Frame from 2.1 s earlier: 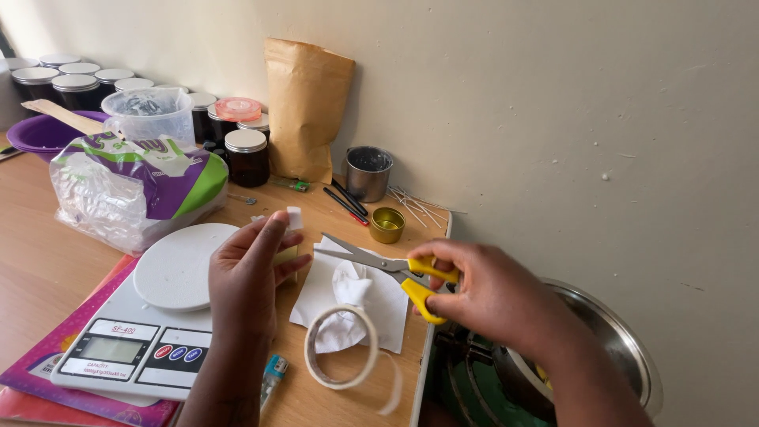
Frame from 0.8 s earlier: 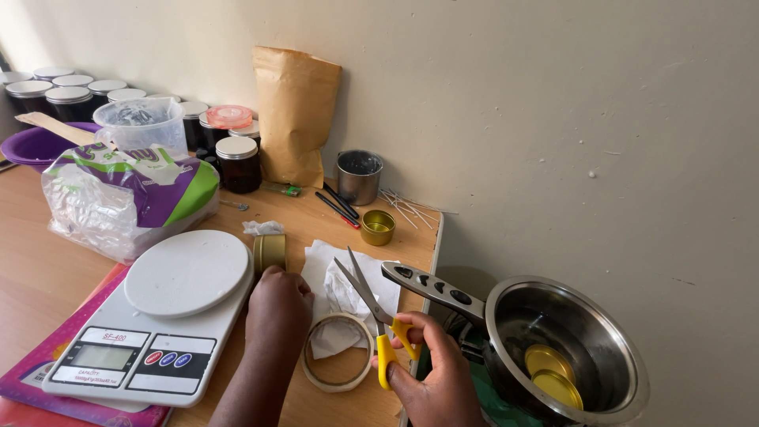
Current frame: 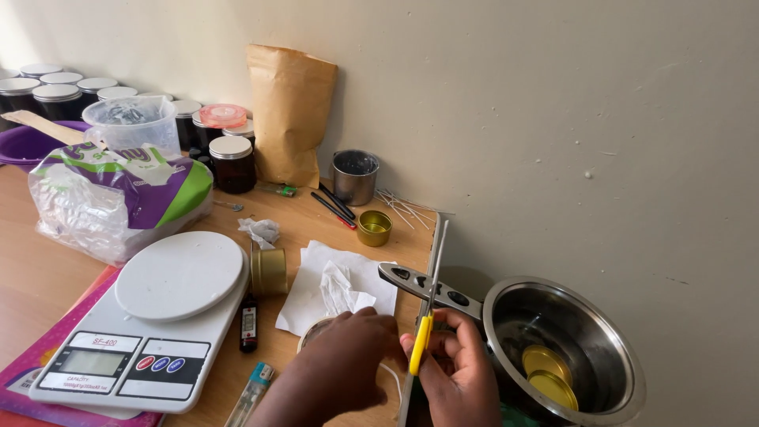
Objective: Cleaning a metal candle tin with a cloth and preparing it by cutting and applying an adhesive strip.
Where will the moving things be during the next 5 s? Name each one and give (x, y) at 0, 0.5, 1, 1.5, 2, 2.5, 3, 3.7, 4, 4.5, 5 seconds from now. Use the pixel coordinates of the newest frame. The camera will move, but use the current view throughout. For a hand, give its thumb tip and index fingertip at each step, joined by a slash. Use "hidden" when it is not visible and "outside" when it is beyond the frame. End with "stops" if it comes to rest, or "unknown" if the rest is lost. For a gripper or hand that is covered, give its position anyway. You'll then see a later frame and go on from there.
yellow-handled scissors: (428, 311) (456, 298) (451, 306) (382, 298) (377, 320) (366, 331) (391, 334) (436, 342) (410, 334) (403, 340) (399, 339)
roll of white tape: (323, 342) (330, 340) (360, 350) (340, 331) (350, 335) (350, 340) (348, 346) (345, 371) (344, 379) (345, 388) (343, 388)
left hand: (375, 394)/(407, 374) (391, 376)/(397, 368) (342, 274)/(333, 274) (315, 246)/(311, 253) (310, 240)/(305, 248) (326, 246)/(323, 256) (337, 253)/(334, 257) (354, 269)/(345, 276) (349, 269)/(345, 274) (348, 268)/(342, 274) (343, 268)/(338, 269)
right hand: (406, 340)/(426, 320) (431, 330)/(453, 305) (449, 351)/(457, 307) (356, 329)/(384, 293) (353, 343)/(383, 311) (338, 352)/(370, 324) (347, 368)/(371, 328) (490, 372)/(445, 345) (458, 356)/(411, 322) (448, 353)/(405, 331) (442, 350)/(405, 330)

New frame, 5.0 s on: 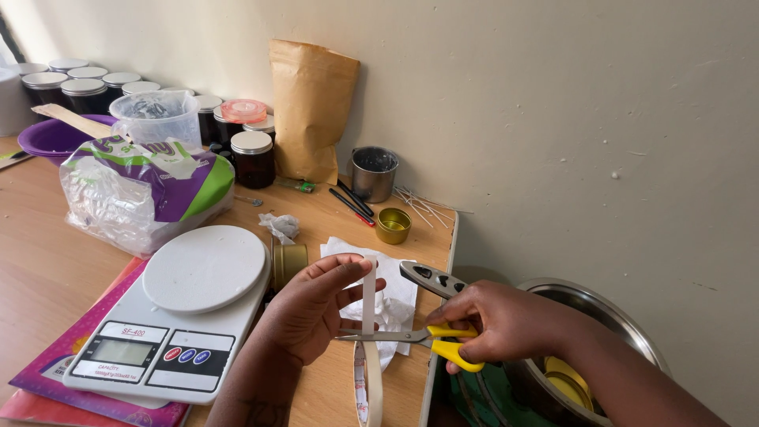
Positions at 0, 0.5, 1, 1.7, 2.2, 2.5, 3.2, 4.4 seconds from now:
yellow-handled scissors: (421, 337) (415, 328) (386, 287) (374, 305) stops
roll of white tape: (368, 384) (358, 402) (315, 385) stops
gold candle tin: (289, 264) (289, 264) (289, 264) (289, 264) (289, 264) (289, 264) (296, 258) (357, 288)
cut strip of white tape: hidden hidden (285, 247) (331, 285) (332, 288) (349, 299) (354, 299) (370, 288)
left hand: (367, 264)/(362, 265) (355, 257)/(354, 261) (265, 226)/(257, 230) (327, 253)/(332, 251) (334, 256)/(343, 258) (352, 271)/(357, 273) (334, 290)/(287, 247) (334, 288)/(342, 270)
right hand: (466, 349)/(427, 328) (459, 338)/(415, 319) (397, 313)/(410, 300) (359, 271)/(359, 255) (363, 268)/(364, 268) (371, 276)/(374, 262) (382, 290)/(383, 284) (383, 278)/(394, 276)

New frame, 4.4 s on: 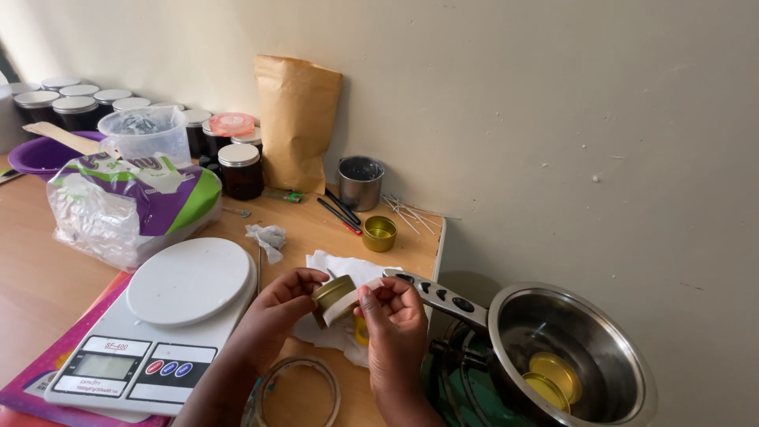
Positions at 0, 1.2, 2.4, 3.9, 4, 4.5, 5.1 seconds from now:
cut strip of white tape: (352, 299) (345, 300) (344, 304) (343, 303) (342, 304) (340, 301) (335, 302)
left hand: (318, 300)/(326, 281) (329, 291)/(311, 309) (337, 297)/(321, 313) (323, 308)/(319, 315) (321, 308)/(315, 317) (316, 306)/(317, 313) (307, 311)/(302, 317)

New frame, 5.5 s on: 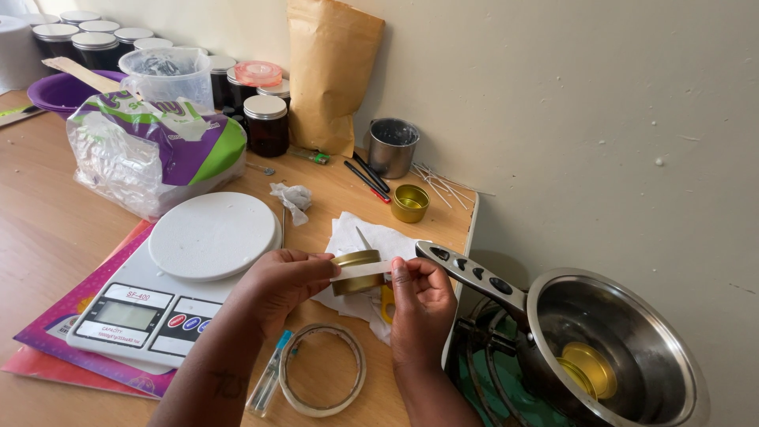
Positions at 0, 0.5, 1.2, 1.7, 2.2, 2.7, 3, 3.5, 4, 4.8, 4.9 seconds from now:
left hand: (338, 271)/(346, 271) (339, 269)/(338, 277) (340, 272)/(344, 277) (338, 270)/(347, 273) (338, 271)/(347, 275) (339, 272)/(349, 276) (340, 273)/(342, 281) (341, 275)/(323, 289) (340, 269)/(331, 279) (349, 268)/(346, 257) (345, 271)/(352, 258)

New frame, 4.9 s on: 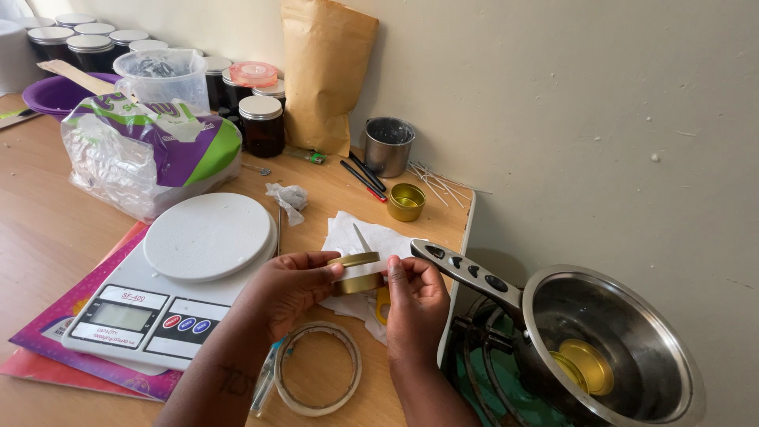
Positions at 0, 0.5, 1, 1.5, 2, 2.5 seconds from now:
left hand: (340, 270)/(348, 257) (354, 276)/(342, 254) (354, 280)/(341, 253) (353, 283)/(339, 254) (345, 279)/(336, 245) (354, 285)/(353, 241)
right hand: (397, 260)/(396, 267) (392, 261)/(394, 267) (390, 261)/(391, 269) (388, 261)/(391, 269) (393, 261)/(400, 258) (378, 273)/(388, 253)

